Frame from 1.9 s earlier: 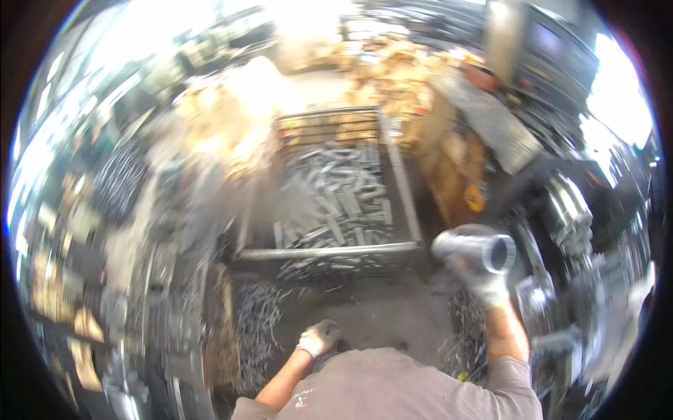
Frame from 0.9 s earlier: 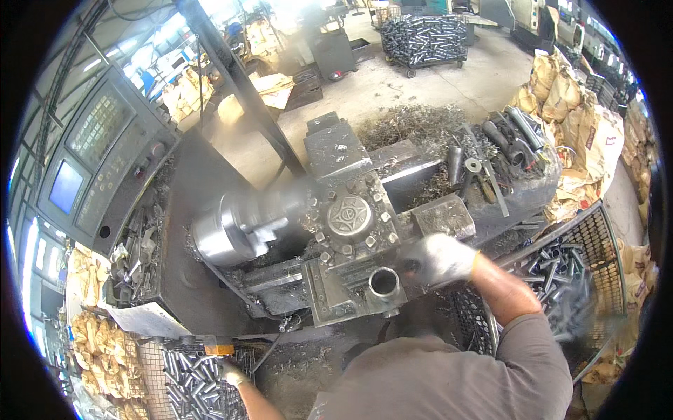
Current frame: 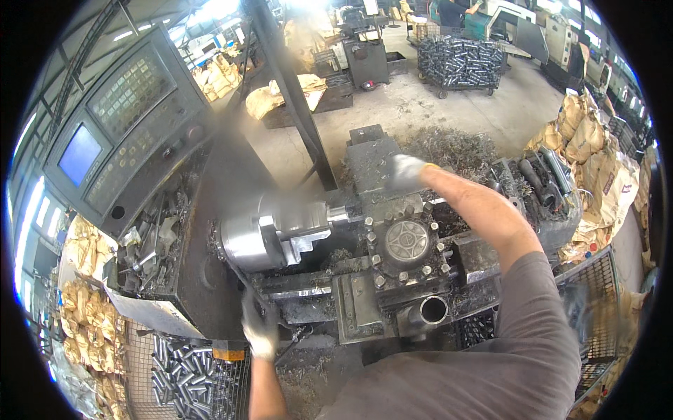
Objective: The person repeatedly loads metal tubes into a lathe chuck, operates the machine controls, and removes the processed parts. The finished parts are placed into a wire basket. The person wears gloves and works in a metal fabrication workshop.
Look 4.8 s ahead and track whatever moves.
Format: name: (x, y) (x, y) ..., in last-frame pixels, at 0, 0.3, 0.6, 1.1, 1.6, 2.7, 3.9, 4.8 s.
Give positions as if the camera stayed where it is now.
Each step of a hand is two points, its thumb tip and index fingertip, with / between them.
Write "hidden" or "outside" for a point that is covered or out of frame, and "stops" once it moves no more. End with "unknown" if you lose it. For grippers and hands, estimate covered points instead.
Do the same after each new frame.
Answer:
steel tube: (425, 314) (425, 314) (425, 314) (425, 314) (425, 314) (322, 339) (345, 211) (325, 220)
steel tube: (338, 214) (339, 214) (349, 208) (376, 169) (356, 320) hidden hidden hidden
split metal sleeve half: hidden hidden hidden (399, 157) (369, 291) (363, 301) hidden hidden
split metal sleeve half: hidden hidden hidden hidden (353, 332) (318, 336) hidden hidden
left hand: (269, 306)/(251, 287) (288, 248)/(265, 204) (288, 233)/(270, 201) (295, 226)/(277, 180) (347, 318)/(358, 313) (317, 315)/(333, 320) (242, 363)/(254, 362) (202, 317)/(180, 310)
right hand: (388, 187)/(395, 183) (357, 226)/(352, 213) (368, 229)/(374, 213) (399, 199)/(413, 148) (369, 345)/(380, 318) (366, 327)/(371, 310) (349, 229)/(351, 211) (380, 318)/(368, 305)

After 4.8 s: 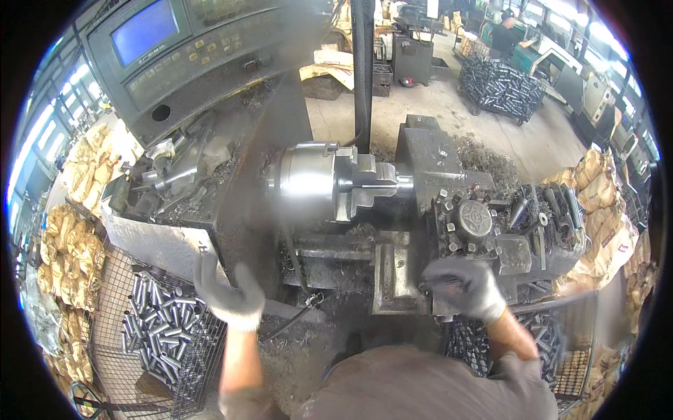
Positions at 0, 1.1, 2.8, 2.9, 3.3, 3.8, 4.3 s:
left hand: (230, 266)/(207, 252) outside outside outside outside unknown
right hand: (438, 286)/(430, 271) (320, 397)/(309, 390) unknown

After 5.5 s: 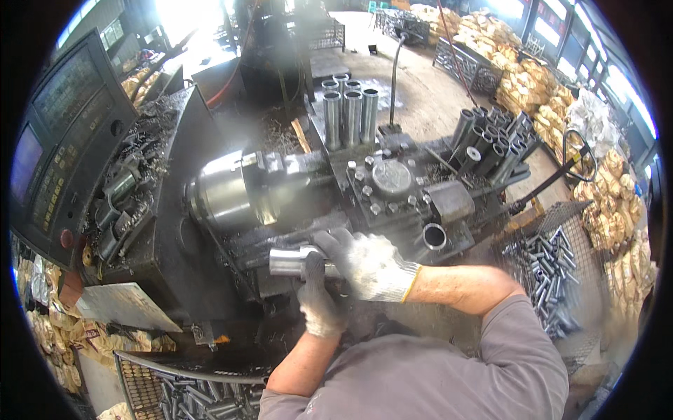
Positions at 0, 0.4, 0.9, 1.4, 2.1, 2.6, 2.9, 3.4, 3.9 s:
steel tube: (429, 241) (429, 241) (398, 266) (314, 309) (293, 214) (317, 170) (308, 170) (297, 169) (312, 165)
steel tube: (305, 264) (356, 292) (437, 253) (413, 250) stops
split metal sleeve half: (319, 254) (345, 273) (343, 276) (342, 280) (317, 213) hidden hidden hidden hidden
split metal sleeve half: (322, 272) (332, 306) (343, 280) (300, 317) (319, 235) hidden hidden hidden hidden
left hand: (309, 253)/(324, 243) (313, 290)/(326, 281) (398, 281)/(378, 258) (266, 299)/(299, 281) (274, 256)/(284, 236) (262, 342)/(266, 336) (214, 363)/(221, 360) (205, 358)/(217, 362) (149, 309)/(130, 305)
right hand: (344, 273)/(334, 235) (371, 319)/(364, 302) (426, 273)/(418, 246) (364, 303)/(362, 289) (330, 236)/(309, 194) (336, 185)/(326, 173) (322, 192)/(315, 181) (307, 184)/(300, 176) (428, 161)/(423, 143)

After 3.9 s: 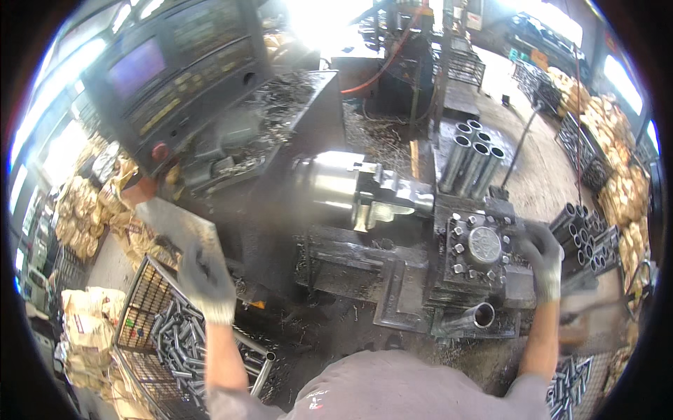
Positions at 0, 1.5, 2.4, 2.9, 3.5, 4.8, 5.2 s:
steel tube: (467, 318) outside hidden hidden hidden hidden hidden
left hand: (213, 249)/(197, 236) outside unknown
right hand: (522, 243)/(525, 224) outside unknown

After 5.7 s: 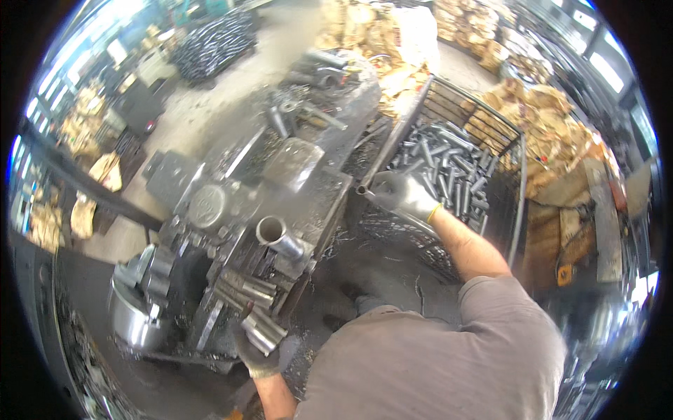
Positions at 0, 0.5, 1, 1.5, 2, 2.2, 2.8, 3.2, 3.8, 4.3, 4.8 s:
steel tube: (281, 239) (252, 342) (172, 304) (176, 227) (171, 236) (173, 235) (162, 241) (162, 241) hidden hidden hidden
split metal sleeve half: (247, 287) (252, 280) (192, 293) hidden hidden hidden hidden hidden hidden hidden hidden
split metal sleeve half: (263, 332) (259, 344) (192, 312) hidden hidden hidden hidden hidden hidden hidden hidden
left hand: (231, 325)/(249, 303) (236, 325)/(251, 316) (171, 332)/(164, 303) (260, 375)/(260, 368) outside outside outside (82, 328)/(57, 327) (322, 400)/(319, 402) (553, 267)/(543, 259) (537, 322)/(537, 315)
right hand: (380, 204)/(381, 181) (279, 297)/(262, 281) (207, 327)/(192, 290) (199, 222)/(191, 212) (194, 243)/(188, 233) (199, 235)/(194, 227) (177, 220)/(163, 205) (250, 252)/(230, 244) (298, 370)/(286, 370) (406, 409)/(400, 410) (402, 419)/(398, 418)

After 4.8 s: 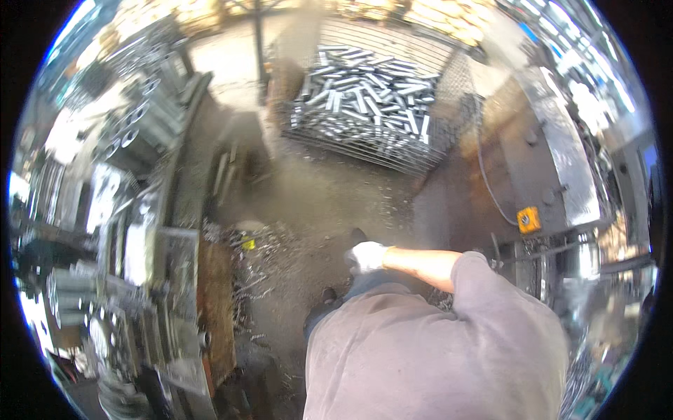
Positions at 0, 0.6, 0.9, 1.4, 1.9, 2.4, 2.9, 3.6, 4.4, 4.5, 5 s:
steel tube: hidden hidden hidden hidden hidden hidden (99, 357) (99, 357) (105, 353) (101, 350) (92, 342)
steel tube: hidden (407, 141) (404, 159) (383, 117) (319, 200) (308, 356) (173, 408) (155, 373) stops
steel tube: hidden hidden hidden (421, 150) (420, 129) (331, 96) (166, 334) (160, 333) stops
left hand: (214, 400)/(214, 403) (350, 180)/(345, 179) (387, 137)/(385, 134) (382, 113)/(385, 120) (325, 202)/(317, 208) (302, 351)/(291, 360) (181, 380)/(171, 382) (139, 372)/(127, 365) (114, 406)/(102, 409) (117, 403)/(106, 408) (108, 385)/(101, 392)
right hand: (354, 273)/(351, 266) (417, 148)/(420, 143) (408, 151)/(415, 158) (418, 143)/(421, 147) (418, 126)/(423, 122) (329, 104)/(321, 93) (184, 349)/(165, 331) (93, 322)/(77, 320) (112, 345)/(109, 339) (116, 345)/(113, 340) (90, 297)/(76, 295)

